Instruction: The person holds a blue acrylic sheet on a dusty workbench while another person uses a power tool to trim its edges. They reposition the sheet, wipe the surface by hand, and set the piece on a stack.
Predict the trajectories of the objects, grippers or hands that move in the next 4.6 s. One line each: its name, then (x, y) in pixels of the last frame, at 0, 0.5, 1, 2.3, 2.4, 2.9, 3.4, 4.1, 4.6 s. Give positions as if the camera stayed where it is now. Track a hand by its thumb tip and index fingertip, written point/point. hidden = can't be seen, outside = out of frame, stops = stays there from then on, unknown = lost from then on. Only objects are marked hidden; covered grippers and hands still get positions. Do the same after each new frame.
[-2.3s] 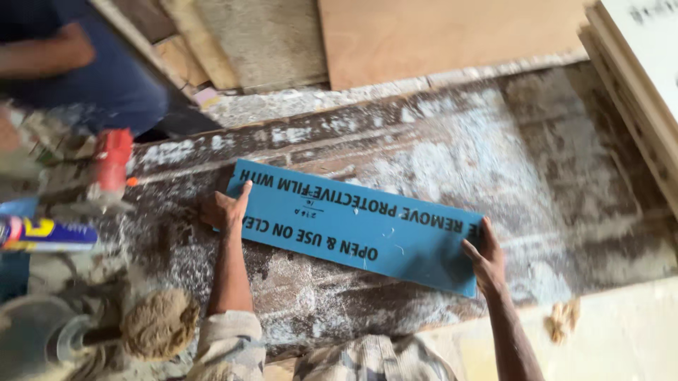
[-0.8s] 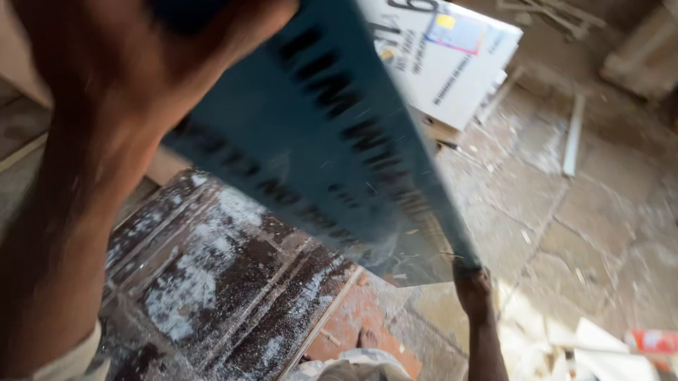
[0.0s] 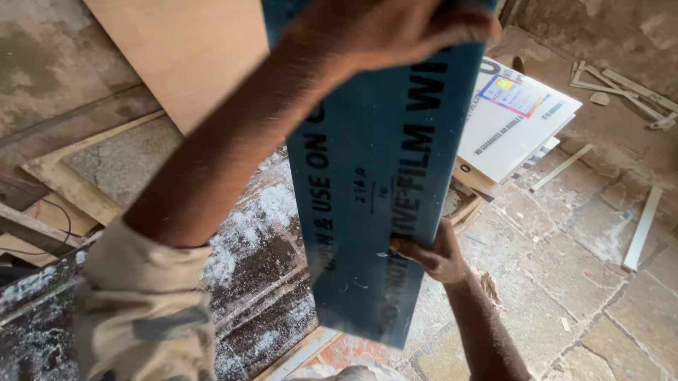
narrow blue acrylic strip: (371, 185) (402, 170) (392, 198) (452, 113) (454, 100) (429, 121) (264, 209) outside outside
right hand: (399, 245)/(394, 234) (433, 250)/(427, 229) (415, 260)/(415, 248) (445, 167)/(446, 154) (452, 158)/(452, 147) (445, 167)/(443, 144) (302, 213)/(288, 181) outside outside

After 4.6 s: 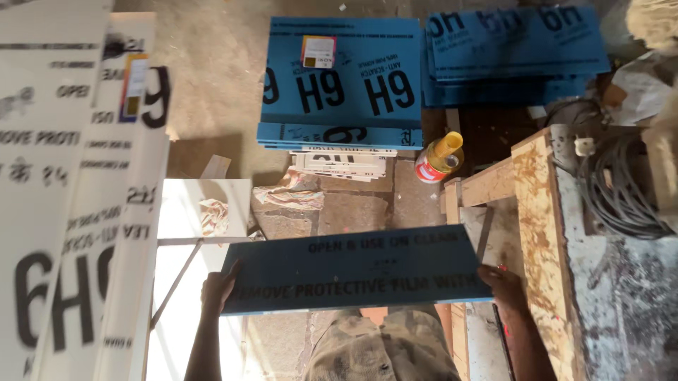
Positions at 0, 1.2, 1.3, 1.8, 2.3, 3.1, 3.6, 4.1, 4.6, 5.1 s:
narrow blue acrylic strip: (360, 270) (348, 109) (348, 108) (346, 113) (343, 113) (349, 108) (389, 109) stops
left hand: (242, 260)/(232, 281) (283, 92)/(269, 98) (282, 97)/(268, 101) (283, 116)/(264, 110) (287, 112)/(267, 109) (286, 114)/(275, 111) (310, 105)/(298, 95) (423, 173)/(432, 165) (509, 335)/(510, 334) outside
right hand: (482, 268)/(480, 263) (412, 114)/(418, 110) (410, 116)/(417, 110) (409, 122)/(418, 111) (407, 127)/(418, 117) (404, 126)/(415, 120) (407, 139)/(424, 137) (395, 294)/(400, 308) outside outside

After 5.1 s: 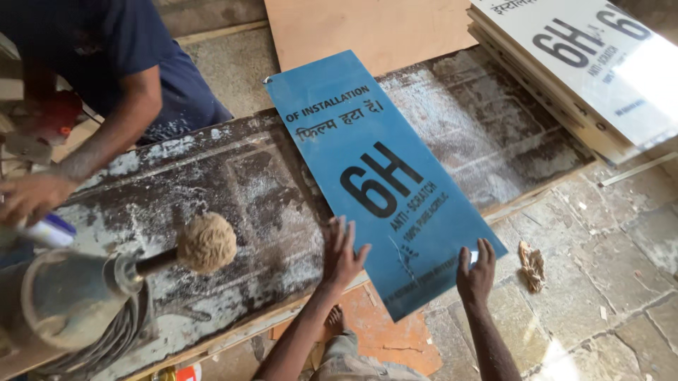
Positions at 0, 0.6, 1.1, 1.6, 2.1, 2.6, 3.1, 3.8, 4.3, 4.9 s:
wide blue acrylic sheet printed 6H: (381, 182) (379, 174) stops
left hand: (367, 247)/(349, 225) (305, 140)/(280, 133) (339, 160)/(311, 159) (327, 146)/(307, 159) stops
right hand: (465, 251)/(481, 242) (413, 229)/(419, 206) (416, 153)/(422, 136) (406, 123)/(415, 113) (407, 121)/(414, 120) (407, 122)/(416, 125) stops

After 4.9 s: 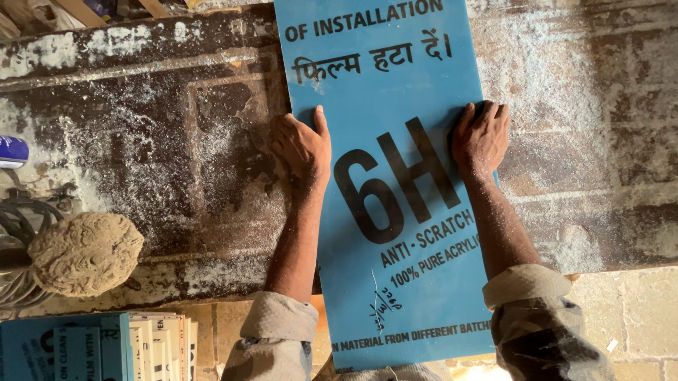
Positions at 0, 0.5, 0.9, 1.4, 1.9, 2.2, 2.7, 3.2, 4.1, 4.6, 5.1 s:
wide blue acrylic sheet printed 6H: (394, 162) (394, 164) (394, 163) (395, 163) (395, 163) (394, 162) (393, 159) (343, 112) (327, 101) (334, 86) (333, 89)
left hand: (319, 109)/(293, 120) (319, 109)/(292, 122) (319, 109)/(292, 121) (321, 109)/(292, 120) (320, 107)/(291, 119) (320, 108)/(292, 121) (319, 97)/(293, 110) (337, 102)/(315, 74) (275, 85)/(236, 64) (300, 80)/(265, 55) (300, 78)/(265, 54)
right hand: (471, 104)/(482, 113) (473, 103)/(482, 112) (472, 104)/(482, 111) (474, 102)/(484, 109) (474, 101)/(484, 108) (474, 101)/(484, 108) (467, 114)/(480, 118) (404, 164)/(440, 140) (514, 84)/(522, 57) (540, 38)/(566, 10) (449, 31)/outside

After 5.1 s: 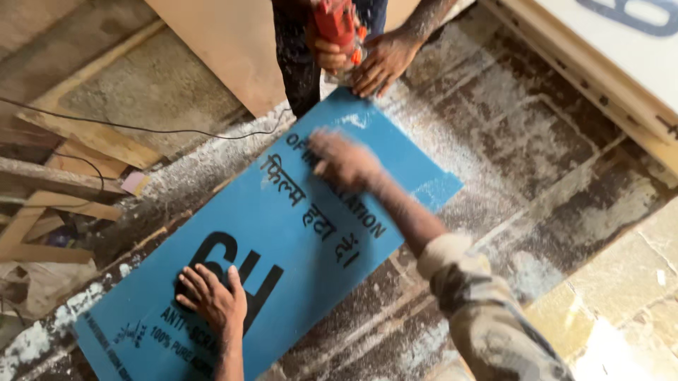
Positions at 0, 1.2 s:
left hand: (232, 268)/(196, 263) outside
right hand: (325, 173)/(317, 143) (402, 151)/(409, 152)

